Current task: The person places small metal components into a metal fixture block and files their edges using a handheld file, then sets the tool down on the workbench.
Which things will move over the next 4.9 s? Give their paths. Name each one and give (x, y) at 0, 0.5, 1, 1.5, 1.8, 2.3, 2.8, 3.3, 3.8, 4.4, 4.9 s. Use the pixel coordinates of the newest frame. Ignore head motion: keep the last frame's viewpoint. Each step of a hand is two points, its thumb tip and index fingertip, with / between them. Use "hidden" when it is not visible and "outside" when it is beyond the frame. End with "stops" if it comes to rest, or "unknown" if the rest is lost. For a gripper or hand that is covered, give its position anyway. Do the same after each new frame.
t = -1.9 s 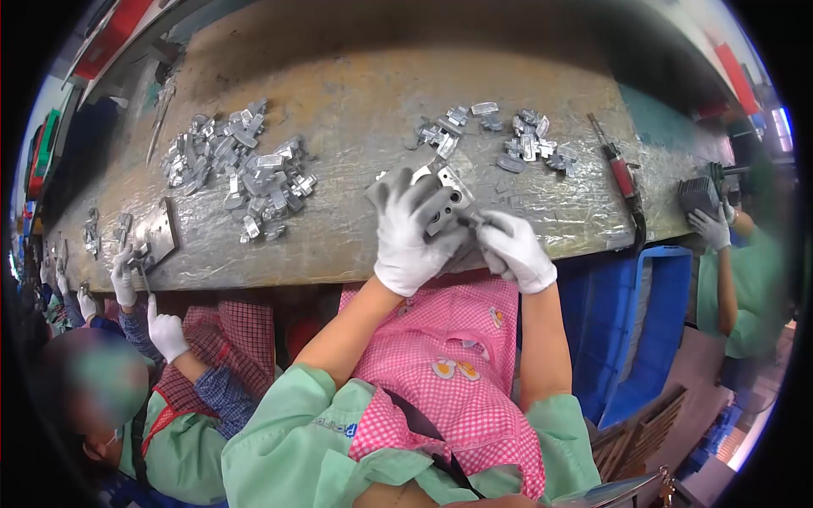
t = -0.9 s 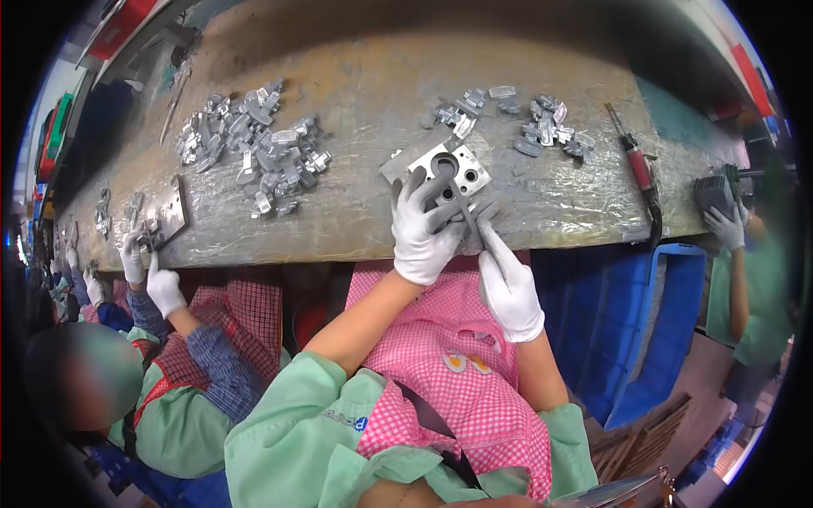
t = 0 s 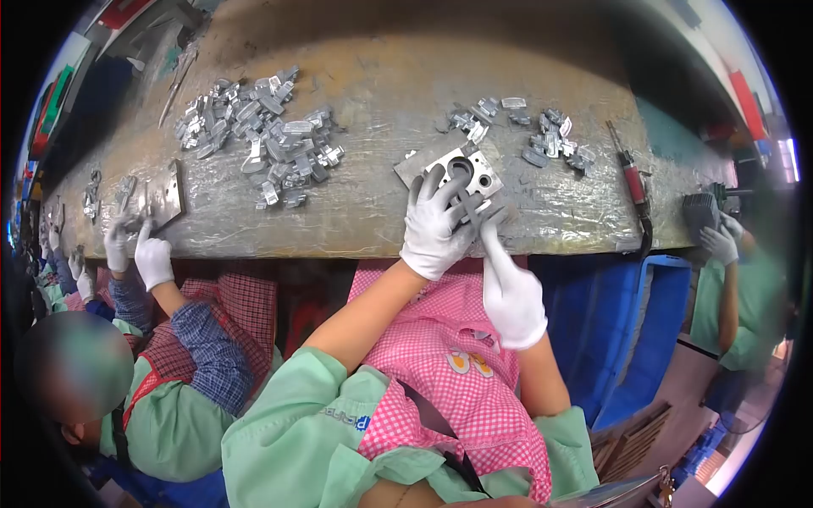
flat metal hand file: (471, 213) (469, 216) (467, 200) (468, 206) (472, 219) (461, 183) (461, 220) (467, 184) (468, 183) (489, 211) (480, 199)
left hand: (470, 221)/(479, 196) (478, 217)/(482, 195) (477, 218)/(485, 192) (477, 216)/(482, 192) (475, 214)/(482, 191) (470, 218)/(478, 190) (477, 216)/(479, 197) (474, 221)/(479, 194) (481, 209)/(482, 184) (486, 228)/(493, 203) (483, 219)/(485, 196)
right hand: (492, 262)/(487, 223) (492, 266)/(484, 227) (493, 251)/(485, 210) (495, 256)/(485, 217) (498, 269)/(488, 230) (485, 235)/(477, 196) (479, 268)/(475, 231) (492, 237)/(486, 204) (486, 225)/(479, 195) (509, 256)/(505, 222) (500, 240)/(495, 209)

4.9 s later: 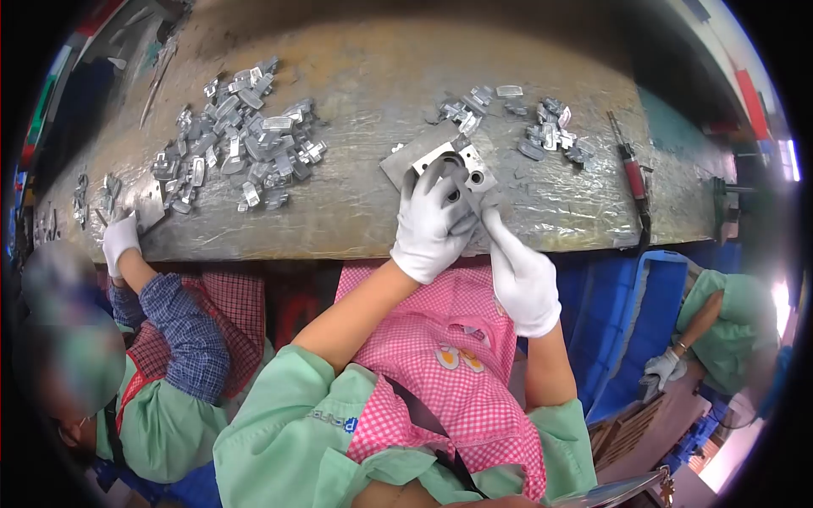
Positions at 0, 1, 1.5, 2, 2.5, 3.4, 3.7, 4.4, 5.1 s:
flat metal hand file: (471, 199) (479, 215) (474, 216) (462, 190) (478, 214) (470, 203) (461, 177) (603, 158) (547, 168)
right hand: (492, 243)/(488, 211) (496, 262)/(497, 225) (498, 261)/(493, 226) (491, 239)/(481, 202) (505, 261)/(497, 226) (496, 251)/(488, 213) (491, 233)/(483, 192) (592, 156)/(616, 147) (537, 191)/(538, 194)

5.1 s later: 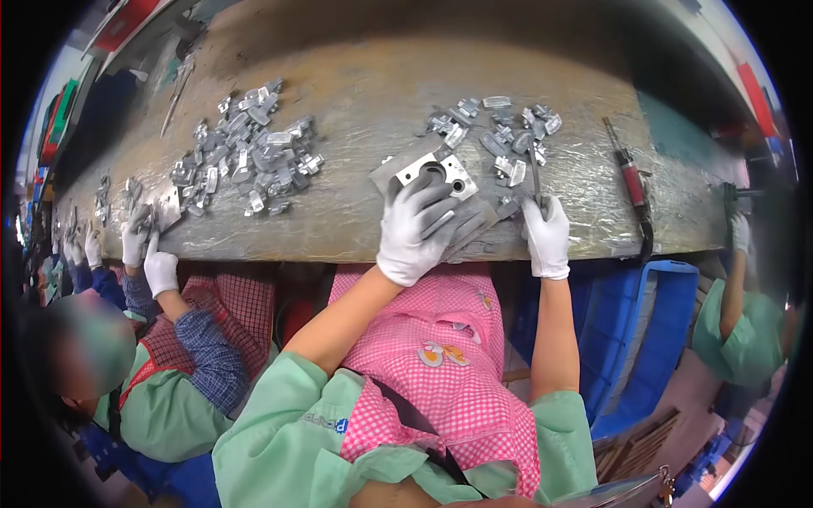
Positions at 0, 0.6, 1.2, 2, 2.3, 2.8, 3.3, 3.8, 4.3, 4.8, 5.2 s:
flat metal hand file: (535, 175) (458, 193) (472, 209) (450, 219) (437, 210) (439, 213) (436, 209) (442, 215) (441, 177) (448, 232) (444, 176)
small cast metal parts (first batch): (441, 222) (325, 151) stops
small cast metal parts (second batch): (511, 206) (459, 220) (452, 214) (456, 210) (455, 207) (456, 208) (458, 205) (459, 208) (451, 214) (459, 211) (451, 214)
left hand: (451, 221)/(455, 200) (460, 237)/(468, 204) (448, 226)/(449, 199) (464, 222)/(462, 199) (466, 221)/(462, 192) (464, 220)/(463, 194) (465, 222)/(461, 198) (458, 221)/(459, 197) (456, 224)/(461, 197) (469, 224)/(460, 199) (461, 215)/(461, 188)
right hand: (525, 199)/(527, 202) (469, 230)/(472, 212) (485, 252)/(483, 222) (473, 269)/(466, 238) (458, 254)/(450, 222) (460, 257)/(453, 224) (458, 251)/(450, 221) (465, 257)/(458, 226) (463, 230)/(459, 198) (468, 281)/(462, 249) (464, 222)/(460, 193)

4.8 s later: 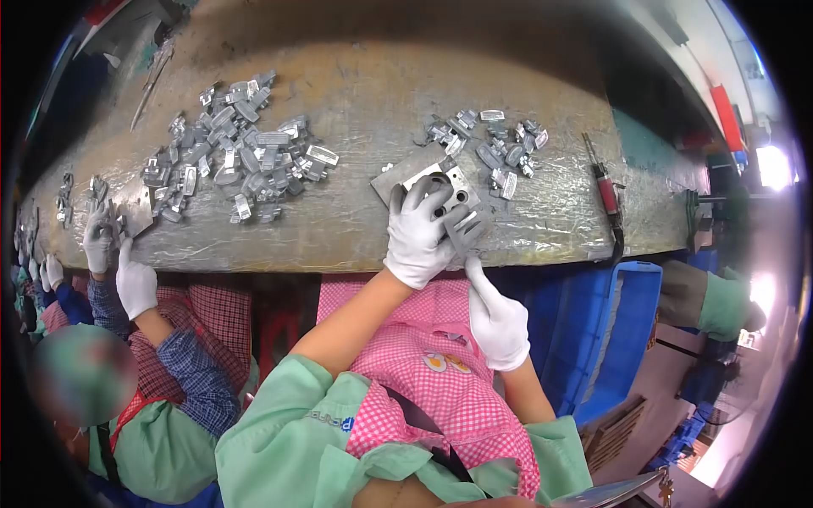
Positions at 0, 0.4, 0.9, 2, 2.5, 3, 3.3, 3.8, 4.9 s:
flat metal hand file: (456, 241) (454, 188) (460, 218) (470, 236) (457, 195) (471, 222) (464, 207) (523, 165) (507, 172)
small cast metal parts (second batch): (464, 221) (455, 224) (458, 223) (461, 225) (451, 229) (452, 227) (451, 228) (451, 228) (337, 155)
left hand: (473, 233)/(466, 210) (465, 225)/(467, 199) (465, 229)/(468, 205) (460, 230)/(469, 203) (459, 230)/(470, 204) (458, 231)/(469, 205) (458, 229)/(468, 206) (459, 230)/(469, 207) (402, 195)/(383, 159)
right hand: (476, 287)/(471, 258) (472, 233)/(469, 205) (478, 258)/(476, 229) (490, 272)/(486, 244) (484, 239)/(476, 211) (494, 264)/(489, 238) (489, 249)/(481, 221) (512, 181)/(531, 168) (502, 192)/(510, 182)

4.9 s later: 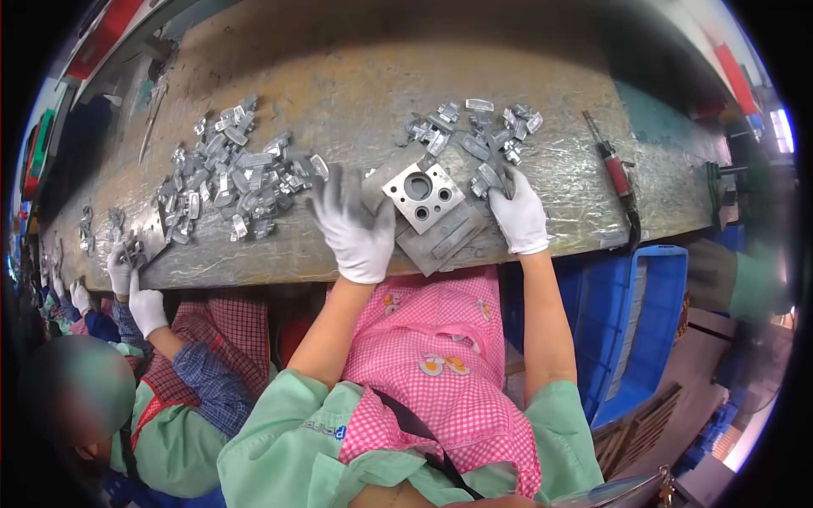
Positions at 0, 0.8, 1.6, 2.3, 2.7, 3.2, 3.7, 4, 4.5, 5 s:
flat metal hand file: (497, 163) (465, 183) (437, 222) (439, 204) (435, 205) (444, 250) (435, 212) (433, 187) (453, 233) (434, 195)
small cast metal parts (third batch): (488, 180) (449, 221) (445, 219) (440, 224) (438, 227) (447, 223) (440, 223) stops
left hand: (383, 200)/(352, 168) (439, 230)/(438, 208) (438, 231)/(443, 208) (445, 233)/(444, 210) (442, 236)/(443, 212) (443, 236)/(442, 211) (448, 225)/(454, 203) stops
right hand: (494, 185)/(502, 173) (463, 223)/(473, 194) (461, 264)/(453, 231) (459, 250)/(454, 218) (456, 253)/(452, 221) (463, 294)/(456, 263) (459, 255)/(452, 222) (460, 243)/(454, 206) (476, 276)/(469, 242) (465, 245)/(456, 212)

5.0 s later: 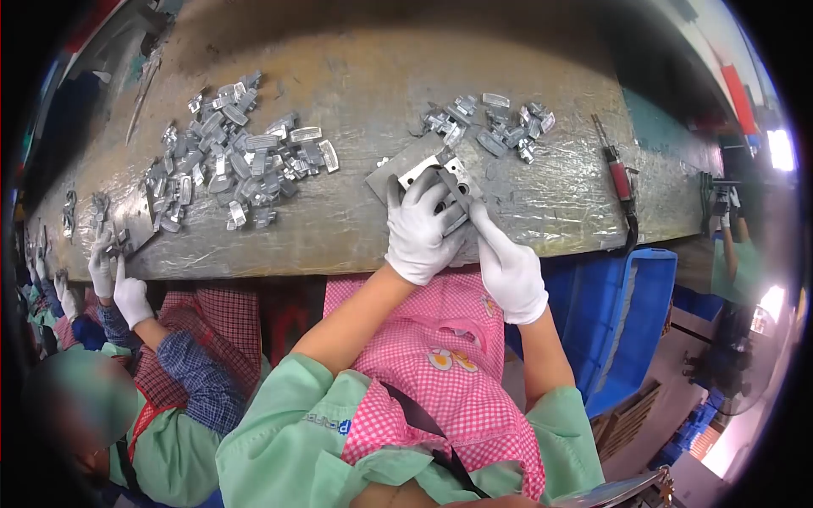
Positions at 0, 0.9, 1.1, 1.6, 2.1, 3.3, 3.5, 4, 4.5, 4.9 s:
flat metal hand file: (455, 190) (469, 226) (462, 197) (511, 141) (501, 129) (468, 218) (460, 231) (459, 188) stops
small cast metal parts (third batch): (456, 222) (458, 222) (454, 224) (456, 220) (298, 164) (312, 187) stops
small cast metal parts (fourth batch): (492, 144) (492, 144) (492, 144) (494, 143) (491, 145) (455, 225) (464, 216) stops
left hand: (463, 226)/(469, 200) (462, 227)/(469, 199) (460, 227)/(468, 199) (461, 225)/(472, 198) (336, 161)/(296, 140) (460, 233)/(461, 212) (464, 222)/(467, 201) stops
right hand: (483, 244)/(476, 210) (491, 270)/(486, 235) (488, 247)/(482, 210) (506, 163)/(515, 136) (512, 149)/(501, 119) (487, 261)/(485, 230) (481, 272)/(479, 241) (479, 235)/(477, 205) (479, 239)/(476, 206) (485, 245)/(481, 215)

